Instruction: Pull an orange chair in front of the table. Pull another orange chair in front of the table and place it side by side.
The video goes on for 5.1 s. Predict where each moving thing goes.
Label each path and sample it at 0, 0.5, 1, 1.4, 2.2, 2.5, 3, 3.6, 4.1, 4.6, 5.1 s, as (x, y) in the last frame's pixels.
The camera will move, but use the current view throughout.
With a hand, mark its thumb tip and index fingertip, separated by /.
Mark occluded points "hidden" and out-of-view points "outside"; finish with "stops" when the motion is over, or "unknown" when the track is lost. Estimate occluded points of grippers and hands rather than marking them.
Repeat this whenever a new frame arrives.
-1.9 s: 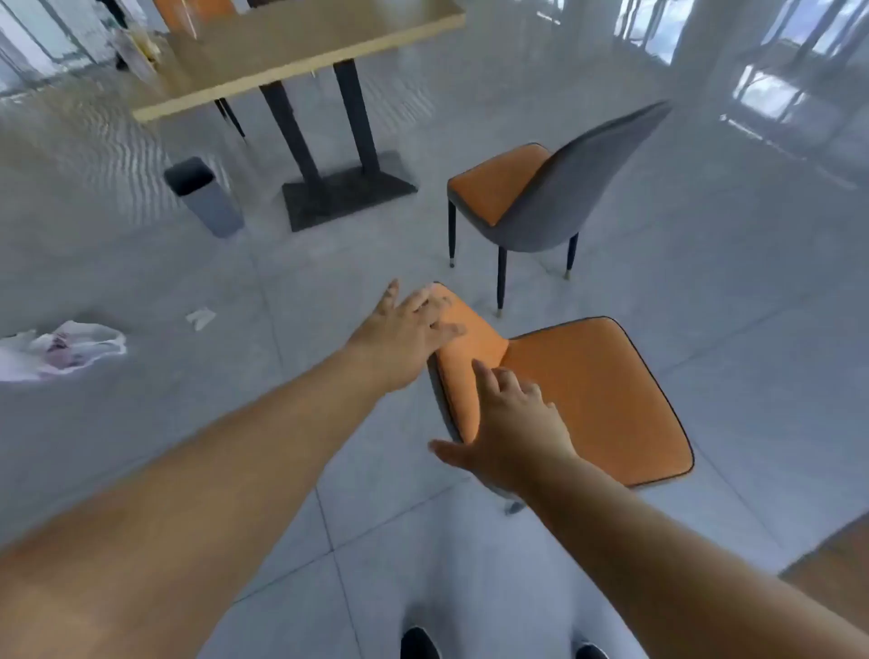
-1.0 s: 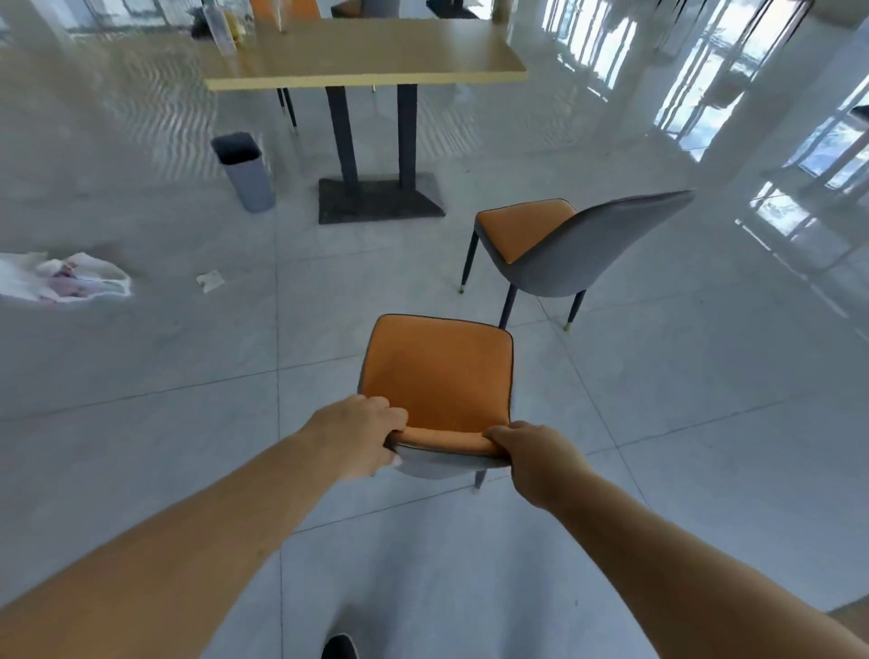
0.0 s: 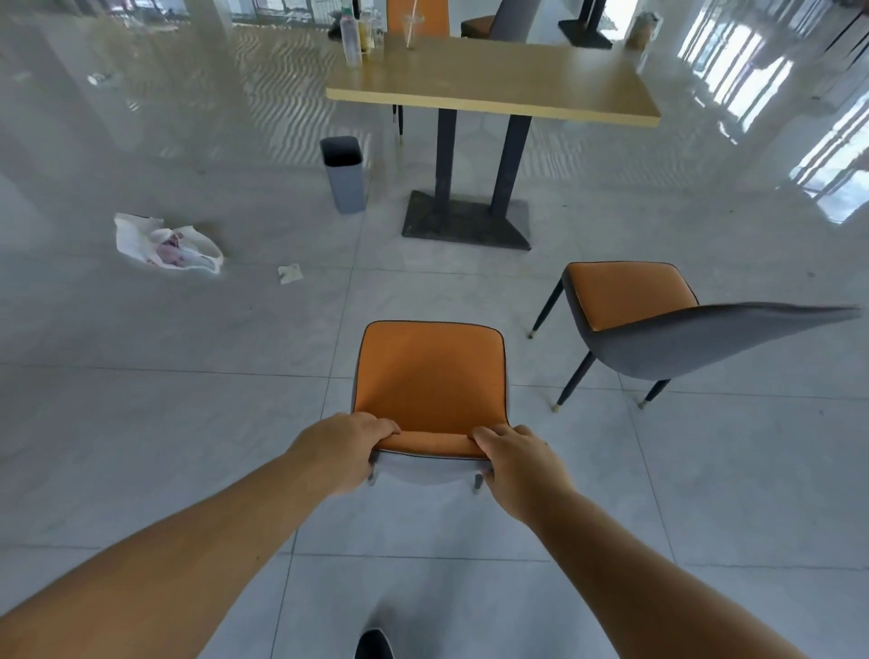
orange chair with grey back: (430, 398) (432, 317) (436, 262) (429, 222) (434, 181) (439, 190) stops
orange chair with grey back: (652, 326) (652, 326) (652, 326) (652, 326) (652, 326) (652, 326) (652, 326) (655, 322) (626, 282) (566, 204) (565, 161)
left hand: (376, 453)/(400, 427) (389, 341)/(406, 320) (402, 257)/(418, 244) (396, 201)/(411, 190) (408, 136)/(418, 128) (433, 130)/(428, 112) (680, 178)/(676, 158) (780, 321)/(771, 297) (685, 257)/(687, 251) (576, 176)/(582, 168) (570, 148)/(572, 139)
right hand: (480, 463)/(471, 444) (477, 341)/(467, 330) (478, 259)/(468, 250) (463, 200)/(455, 194) (465, 137)/(461, 132) (484, 141)/(490, 118) (742, 196)/(761, 177) (834, 327)/(821, 303) (749, 268)/(742, 265) (644, 185)/(639, 183) (627, 158)/(628, 147)

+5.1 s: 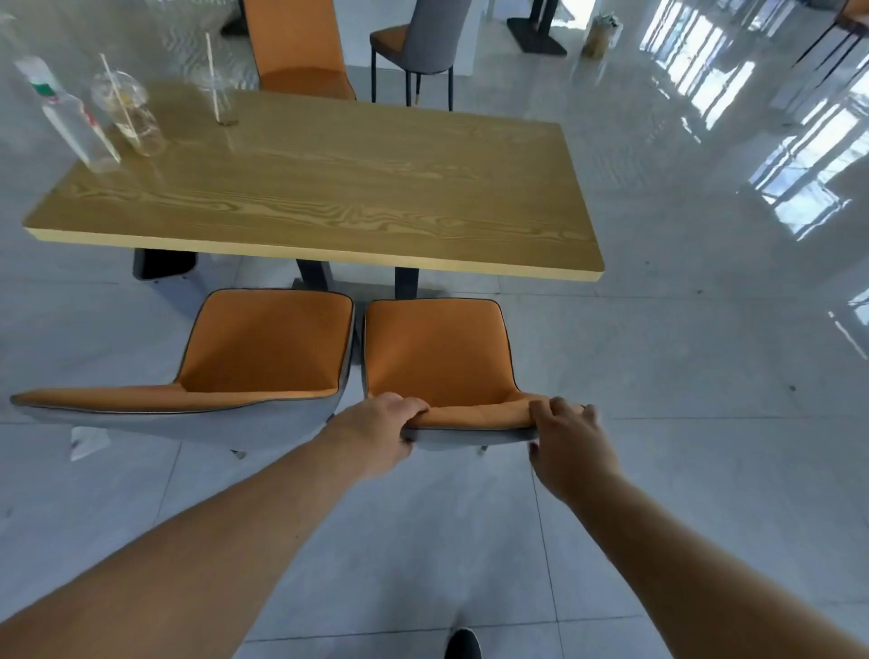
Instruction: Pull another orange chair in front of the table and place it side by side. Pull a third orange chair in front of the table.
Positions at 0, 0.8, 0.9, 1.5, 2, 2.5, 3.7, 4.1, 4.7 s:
orange chair with grey back: (244, 374) (238, 363) (233, 362) (250, 314) stops
orange chair with grey back: (441, 374) (459, 390) (455, 392) outside stops
left hand: (414, 438)/(426, 404) (223, 419)/(232, 409) (217, 427)/(224, 417) outside unknown
right hand: (529, 441)/(535, 405) (375, 434)/(372, 430) (365, 434)/(364, 431) (527, 10)/outside unknown

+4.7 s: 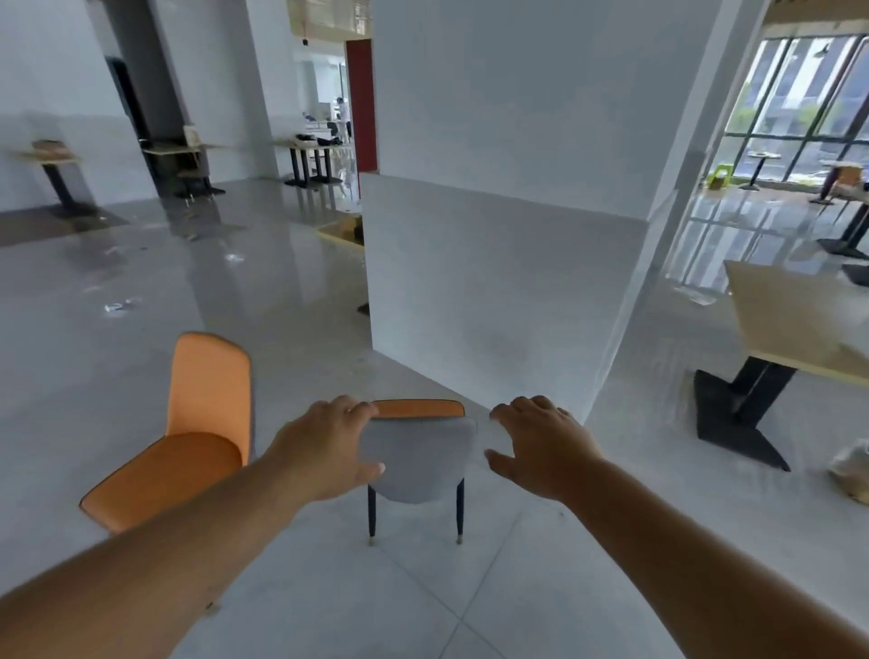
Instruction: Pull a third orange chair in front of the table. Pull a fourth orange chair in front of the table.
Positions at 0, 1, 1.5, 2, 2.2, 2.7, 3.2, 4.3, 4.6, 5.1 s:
orange chair with grey back: (417, 448) (416, 433) (385, 452) (291, 535) (237, 594) outside outside (69, 579) stops
left hand: (388, 460)/(374, 398) (388, 435)/(386, 423) (380, 465)/(374, 461) (312, 560)/(305, 559) (271, 622)/(262, 620) outside outside (70, 395)/(9, 410) (181, 290)/(145, 291) (145, 269)/(114, 270)
right hand: (482, 449)/(493, 412) (447, 430)/(443, 426) (438, 438)/(428, 433) (359, 488)/(341, 494) (310, 528)/(290, 538) (202, 625)/(179, 656) outside (139, 340)/(112, 332) (196, 276)/(174, 265) (167, 257)/(145, 248)

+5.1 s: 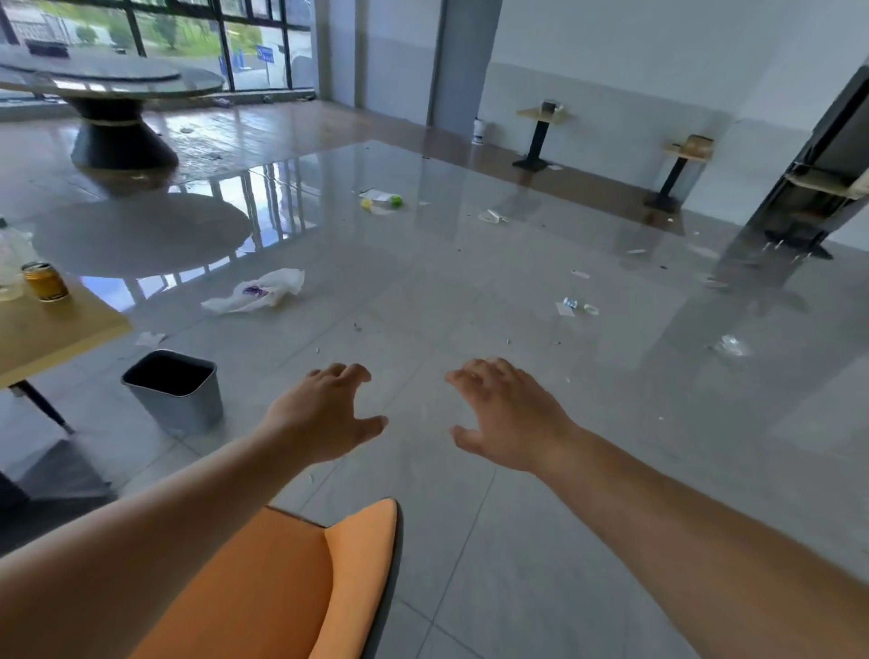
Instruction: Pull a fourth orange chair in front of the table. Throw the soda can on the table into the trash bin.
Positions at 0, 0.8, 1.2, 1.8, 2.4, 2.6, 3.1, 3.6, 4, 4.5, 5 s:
orange chair with grey back: (299, 591) (299, 591) (260, 614) (121, 581) outside outside outside outside outside stops
left hand: (392, 416)/(369, 370) (382, 578)/(304, 575) outside/(330, 647) (109, 641)/(113, 609) outside outside outside outside outside outside (153, 95)/(105, 65)
right hand: (448, 426)/(453, 372) (410, 524)/(372, 479) (384, 569)/(351, 568) (195, 545)/(167, 541) outside outside outside outside outside (56, 92)/(74, 48) (165, 87)/(167, 60)

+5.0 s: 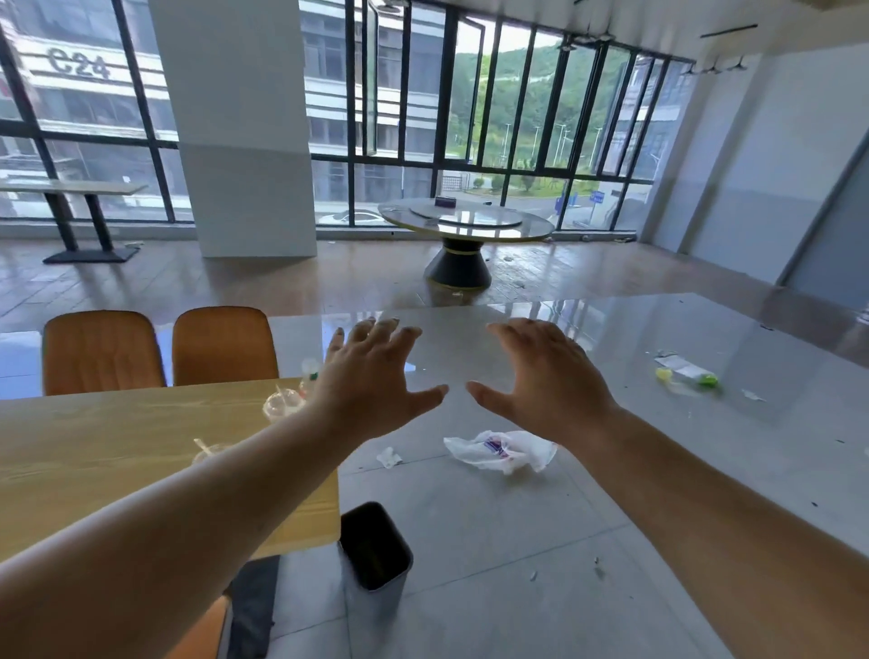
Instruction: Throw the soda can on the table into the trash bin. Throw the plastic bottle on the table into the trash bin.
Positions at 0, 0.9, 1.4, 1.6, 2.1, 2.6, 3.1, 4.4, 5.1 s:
gold soda can: (311, 442) (311, 442) (311, 442) (311, 442) (311, 442) (307, 443) (369, 475) (371, 524) (371, 524)
clear plastic bottle with white cap: (313, 392) (313, 392) (313, 392) (313, 392) (313, 392) (313, 392) (313, 392) (317, 394) (370, 476)
left hand: (449, 386)/(418, 326) (476, 316)/(441, 301) (342, 396)/(294, 404) (323, 438)/(279, 454) (317, 468)/(278, 491) stops
right hand: (470, 382)/(494, 326) (498, 305)/(488, 281) (359, 358)/(334, 343) (334, 387)/(307, 370) (330, 437)/(301, 425) (320, 447)/(296, 432) (380, 474)/(354, 468) (323, 409)/(314, 393) (382, 479)/(358, 474)

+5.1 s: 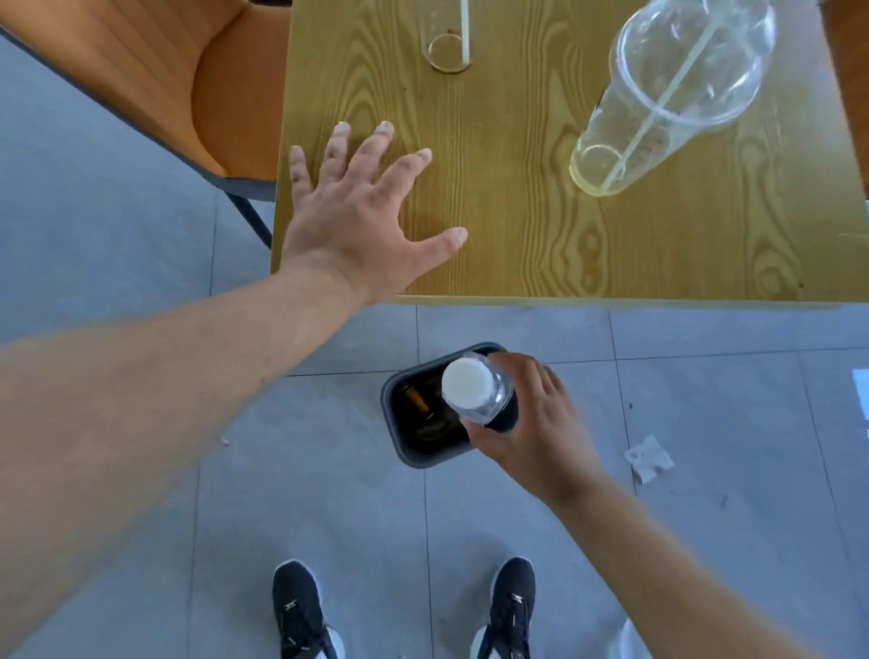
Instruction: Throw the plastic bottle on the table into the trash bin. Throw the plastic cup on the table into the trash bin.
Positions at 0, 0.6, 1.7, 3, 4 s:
clear plastic bottle with white cap: (479, 391) (423, 399) stops
clear plastic cup with domed lid and straw: (672, 92) (672, 92) (491, 356) (455, 385) (455, 385)
clear plastic cup with flat lid and straw: (445, 27) (445, 27) (445, 27) (445, 27) (529, 353)
right hand: (469, 424)/(490, 363) (573, 301)/(650, 267) (476, 427)/(539, 324) (392, 0)/outside (494, 397)/(549, 308)

